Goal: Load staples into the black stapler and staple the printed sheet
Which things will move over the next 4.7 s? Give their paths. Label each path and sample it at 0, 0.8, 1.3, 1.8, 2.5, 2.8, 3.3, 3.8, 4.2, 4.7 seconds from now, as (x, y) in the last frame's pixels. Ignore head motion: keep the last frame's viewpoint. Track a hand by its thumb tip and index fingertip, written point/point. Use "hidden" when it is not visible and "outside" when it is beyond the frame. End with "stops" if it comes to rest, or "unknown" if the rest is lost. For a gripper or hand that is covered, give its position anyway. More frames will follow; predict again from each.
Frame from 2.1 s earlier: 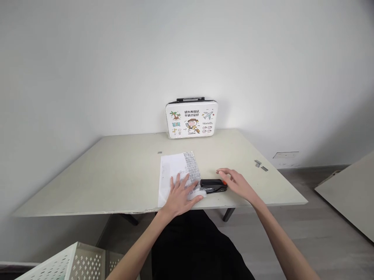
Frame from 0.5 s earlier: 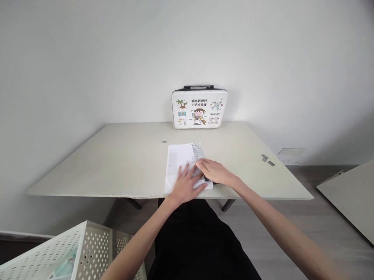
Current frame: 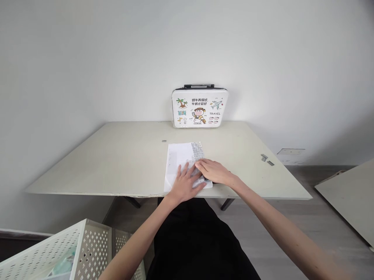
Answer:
black stapler with orange button: (214, 177) (219, 174) (219, 175) (226, 170) (238, 162) (240, 161) (211, 163) (192, 167) stops
printed paper sheet: (186, 166) (184, 166) (181, 167) (180, 167) (210, 161) (232, 157) (238, 157) stops
left hand: (205, 184)/(205, 172) (205, 186)/(200, 164) (197, 186)/(193, 166) (191, 182)/(190, 166) (206, 179)/(203, 165) (236, 171)/(231, 161) (180, 165)/(182, 161) (174, 161)/(172, 157) (171, 159)/(171, 157) (165, 157)/(170, 158)
right hand: (198, 165)/(196, 170) (195, 166)/(193, 163) (220, 162)/(222, 175) (235, 162)/(231, 169) (238, 166)/(241, 163) (240, 164)/(243, 161) (213, 165)/(214, 162) (201, 163)/(196, 163) (205, 161)/(199, 163) (194, 171)/(195, 167)

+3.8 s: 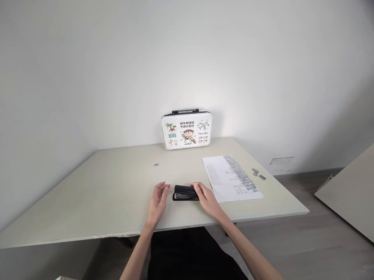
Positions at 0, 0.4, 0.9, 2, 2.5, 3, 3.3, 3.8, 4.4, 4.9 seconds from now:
black stapler with orange button: (186, 193) (187, 193) (188, 193) (190, 193) (192, 194) (187, 200) (183, 195) (159, 171) (156, 166) (157, 165)
left hand: (167, 188)/(166, 184) (164, 187)/(165, 184) (158, 185)/(163, 185) (166, 188)/(169, 180) (182, 198)/(183, 186) (183, 206)/(175, 205) (179, 201)/(166, 203) (157, 177)/(150, 180) (153, 172)/(147, 169) (153, 173)/(156, 175)
right hand: (195, 187)/(191, 188) (199, 185)/(193, 187) (189, 197)/(190, 193) (202, 201)/(194, 194) (194, 199)/(194, 193) (188, 202)/(188, 196) (191, 199)/(190, 190) (227, 187)/(226, 182) (225, 190)/(223, 187) (222, 190)/(218, 188)

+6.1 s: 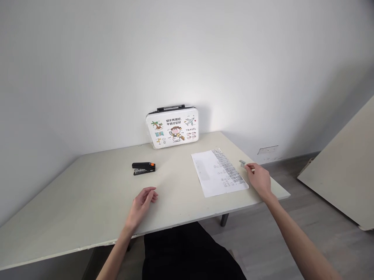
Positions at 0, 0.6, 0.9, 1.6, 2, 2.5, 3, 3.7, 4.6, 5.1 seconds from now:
printed paper sheet: (217, 172) (217, 172) (217, 172) (217, 172) (216, 171) (202, 185) (156, 214) (140, 212) stops
left hand: (154, 191)/(156, 191) (155, 192)/(156, 193) (155, 192)/(157, 193) (155, 193)/(157, 193) (155, 193)/(157, 193) (156, 193)/(158, 193) (149, 203)/(149, 192) (127, 199)/(123, 190) (126, 199)/(124, 192) (127, 200)/(127, 191)
right hand: (246, 167)/(246, 168) (236, 180)/(236, 181) (236, 181)/(235, 182) (236, 181)/(235, 179) (230, 183)/(228, 175) (218, 198)/(213, 188) (217, 189)/(212, 181) (217, 185)/(215, 184) stops

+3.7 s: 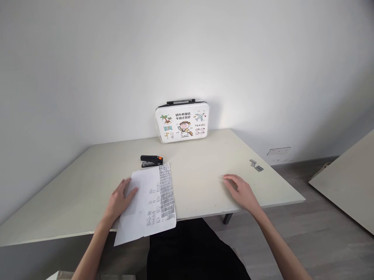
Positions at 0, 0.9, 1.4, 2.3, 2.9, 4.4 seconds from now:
black stapler with orange button: (151, 161) (151, 161) (151, 161) (151, 161) (154, 160) (217, 179)
left hand: (136, 188)/(131, 180) (135, 189)/(133, 181) (135, 189)/(135, 181) (134, 186)/(130, 178) (157, 161)/(155, 159) (169, 162)/(168, 159)

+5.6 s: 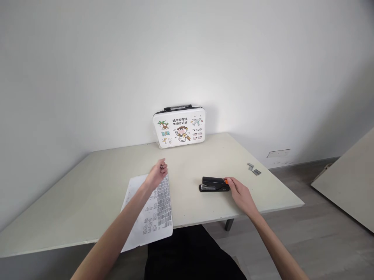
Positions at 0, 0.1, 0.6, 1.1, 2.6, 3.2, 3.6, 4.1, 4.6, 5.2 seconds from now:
small strip of staples: (162, 166) (165, 168) (178, 176) (193, 185) (193, 183) (196, 184) hidden hidden hidden hidden
left hand: (167, 159)/(165, 167) (180, 167)/(175, 175) (209, 190)/(205, 184) (197, 187)/(196, 187) (196, 184)/(197, 183) (198, 185)/(198, 186) (196, 187)/(194, 187) (205, 198)/(201, 191) (207, 197)/(202, 185) (167, 244)/(165, 202)

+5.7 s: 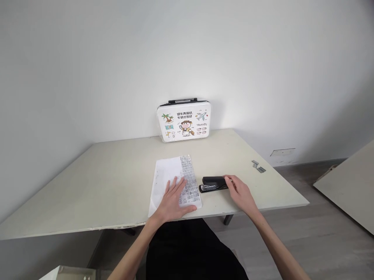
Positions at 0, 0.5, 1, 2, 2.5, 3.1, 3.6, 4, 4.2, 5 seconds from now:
printed paper sheet: (175, 184) (181, 179) (184, 175) (185, 177) (185, 177) (185, 177) (184, 176) (184, 176) (182, 178) (177, 181)
left hand: (195, 208)/(188, 179) (202, 199)/(198, 179) (209, 197)/(204, 179) (210, 193)/(206, 175) (210, 193)/(207, 174) unknown
right hand: (227, 179)/(223, 179) (227, 179)/(223, 180) (219, 167)/(214, 170) (201, 170)/(200, 173) (201, 170)/(201, 174) (201, 172)/(202, 177) (201, 174)/(200, 171) (203, 170)/(200, 173) (208, 172)/(207, 181) (225, 178)/(220, 184)

